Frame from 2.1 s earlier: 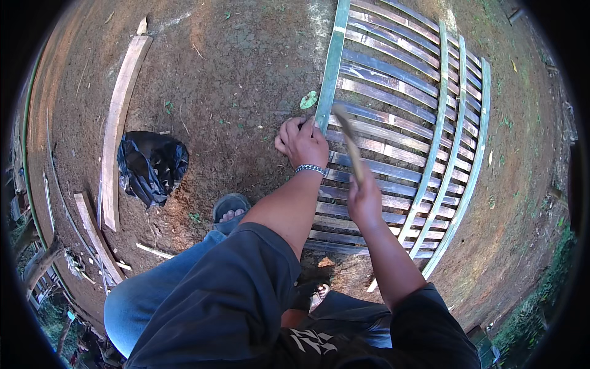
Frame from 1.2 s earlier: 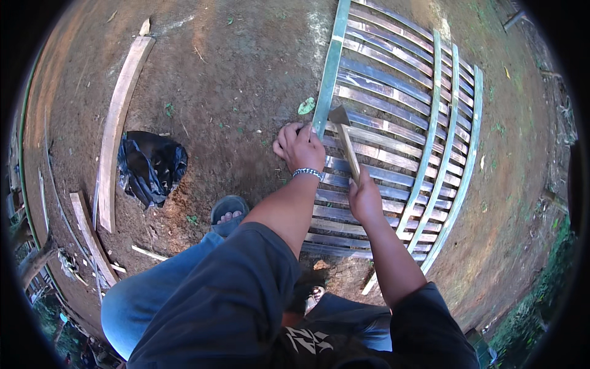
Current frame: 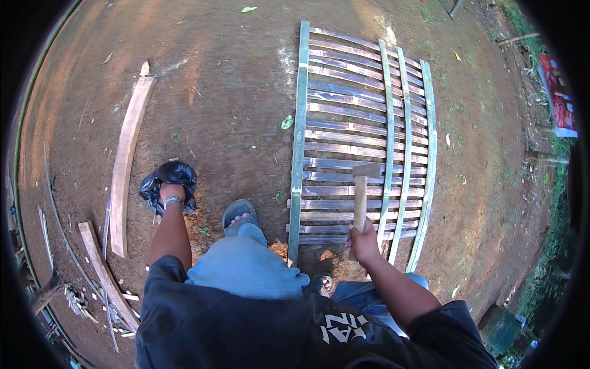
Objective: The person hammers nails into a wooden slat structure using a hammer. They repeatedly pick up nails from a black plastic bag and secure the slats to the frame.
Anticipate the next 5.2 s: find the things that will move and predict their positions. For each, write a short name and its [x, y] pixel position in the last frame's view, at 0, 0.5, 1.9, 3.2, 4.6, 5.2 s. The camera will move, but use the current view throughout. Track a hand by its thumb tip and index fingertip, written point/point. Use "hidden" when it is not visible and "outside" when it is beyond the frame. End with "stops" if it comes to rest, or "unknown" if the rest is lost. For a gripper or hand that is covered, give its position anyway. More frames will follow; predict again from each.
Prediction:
hatchet with wooden handle: [360, 196] [347, 206] [348, 182] [327, 174] [325, 139] [329, 135]
small metal nail: hidden hidden [279, 115] hidden [302, 125] [304, 126]
left hand: [176, 186]/[173, 188] [169, 187]/[165, 186] [281, 117]/[281, 117] [298, 123]/[295, 123] [301, 127]/[301, 125] [302, 128]/[302, 126]
right hand: [349, 227]/[354, 223] [336, 237]/[341, 232] [337, 211]/[342, 204] [318, 204]/[323, 196] [333, 165]/[336, 150] [335, 162]/[337, 145]

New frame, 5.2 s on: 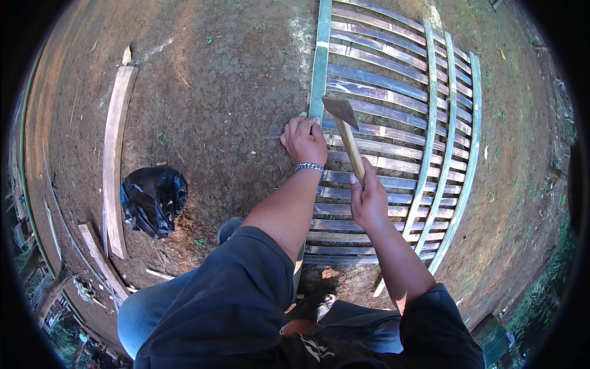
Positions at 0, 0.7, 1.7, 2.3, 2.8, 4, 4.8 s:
hatchet with wooden handle: [349, 142] [350, 143] [343, 151] [360, 142] [357, 148] [364, 137] [358, 133]
left hand: [314, 124]/[315, 122] [314, 125]/[315, 122] [312, 130]/[307, 122] [318, 138]/[304, 120] [319, 135]/[304, 119] [314, 134]/[306, 121] [313, 134]/[304, 119]
right hand: [353, 179]/[359, 156] [352, 178]/[356, 158] [351, 187]/[358, 170] [363, 180]/[370, 165] [357, 187]/[365, 173] [373, 175]/[379, 148] [359, 177]/[370, 149]

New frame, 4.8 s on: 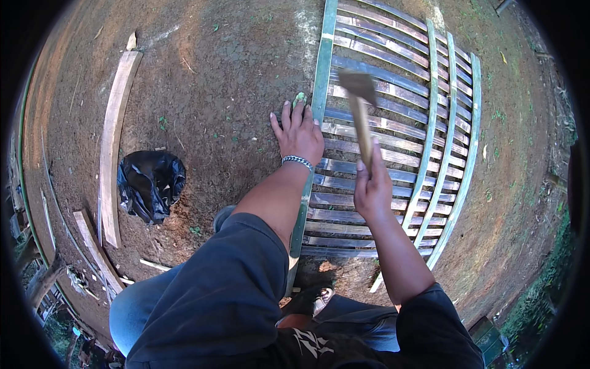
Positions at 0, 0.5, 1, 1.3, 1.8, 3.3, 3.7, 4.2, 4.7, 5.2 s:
hatchet with wooden handle: [361, 122] [376, 140] [343, 132] [362, 138] [435, 188] [383, 214] [374, 218] [373, 213] [381, 216] [377, 190]
small metal nail: hidden hidden hidden hidden hidden hidden [133, 186] [274, 96] hidden hidden
left hand: [315, 123]/[307, 108] [316, 124]/[308, 109] [314, 122]/[307, 107] [315, 122]/[308, 108] [251, 135]/[250, 122] [153, 172]/[150, 172] [143, 180]/[139, 177] [274, 97]/[274, 89] [321, 107]/[310, 86] [319, 111]/[310, 91]
right hand: [361, 165]/[373, 137] [356, 168]/[370, 144] [351, 172]/[357, 148] [358, 178]/[372, 154] [429, 228]/[440, 207] [373, 252]/[383, 234] [367, 257]/[377, 238] [362, 253]/[373, 234] [365, 253]/[377, 237] [363, 232]/[377, 214]

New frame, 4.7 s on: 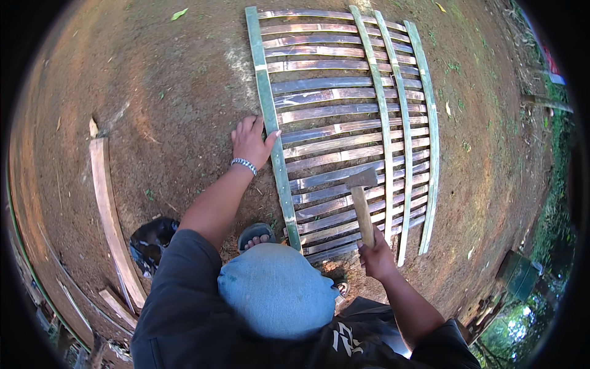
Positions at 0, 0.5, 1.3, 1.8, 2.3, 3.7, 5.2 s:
hatchet with wooden handle: [362, 208] [349, 190] [321, 118] [329, 115] [318, 121] [275, 68] [276, 68]
left hand: [277, 134]/[261, 118] [277, 138]/[263, 123] [236, 164]/[231, 146] [275, 133]/[259, 118] [273, 133]/[257, 121] [264, 141]/[258, 134] [271, 128]/[268, 127]
right hand: [358, 245]/[366, 227] [348, 230]/[356, 210] [329, 154]/[335, 135] [328, 150]/[336, 132] [321, 154]/[330, 132] [274, 118]/[295, 76] [278, 117]/[295, 78]

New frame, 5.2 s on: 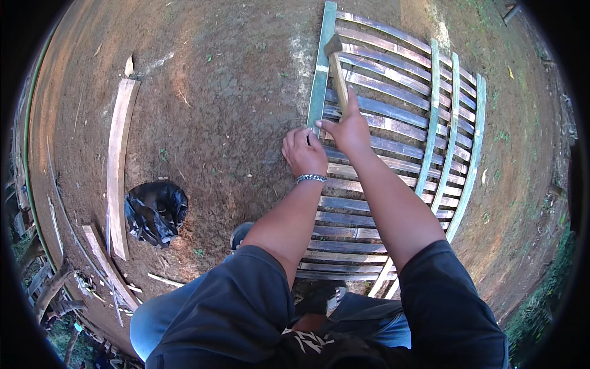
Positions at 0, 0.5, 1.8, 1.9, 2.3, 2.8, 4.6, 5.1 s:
hatchet with wooden handle: [338, 74] [351, 160] [347, 145] [349, 143] [339, 149] [342, 151] [348, 152] [355, 148]
left hand: [311, 133]/[309, 131] [314, 132]/[311, 130] [313, 135]/[311, 130] [313, 137]/[309, 129] [310, 139]/[298, 123] [309, 140]/[305, 132] [315, 134]/[312, 129] [311, 139]/[304, 128]
right hand: [323, 125]/[354, 91] [351, 198]/[364, 168] [358, 183]/[361, 159] [358, 184]/[362, 158] [355, 189]/[357, 164] [354, 191]/[357, 165] [360, 190]/[364, 166] [361, 182]/[364, 158]

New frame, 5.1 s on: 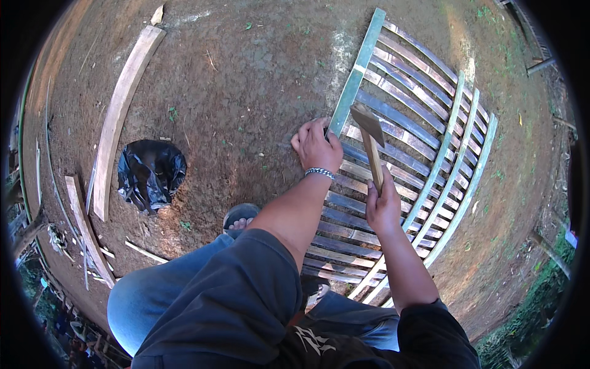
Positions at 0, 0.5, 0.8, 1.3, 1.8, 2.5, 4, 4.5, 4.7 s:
hatchet with wooden handle: [372, 152] [357, 152] [368, 156] [370, 149] [355, 150] [376, 190] [359, 218] [344, 206] [301, 175]
left hand: [331, 134]/[326, 121] [331, 135]/[326, 123] [331, 133]/[325, 121] [330, 135]/[324, 123] [328, 134]/[322, 120] [311, 175]/[311, 159] [150, 166]/[146, 159] [163, 164]/[157, 159] [262, 195]/[260, 187]
right hand: [370, 187]/[379, 164] [367, 184]/[372, 164] [366, 185]/[374, 165] [370, 181]/[377, 164] [366, 181]/[373, 165] [354, 222]/[361, 215] [339, 251]/[346, 242] [323, 247]/[335, 228] [282, 237]/[300, 210]

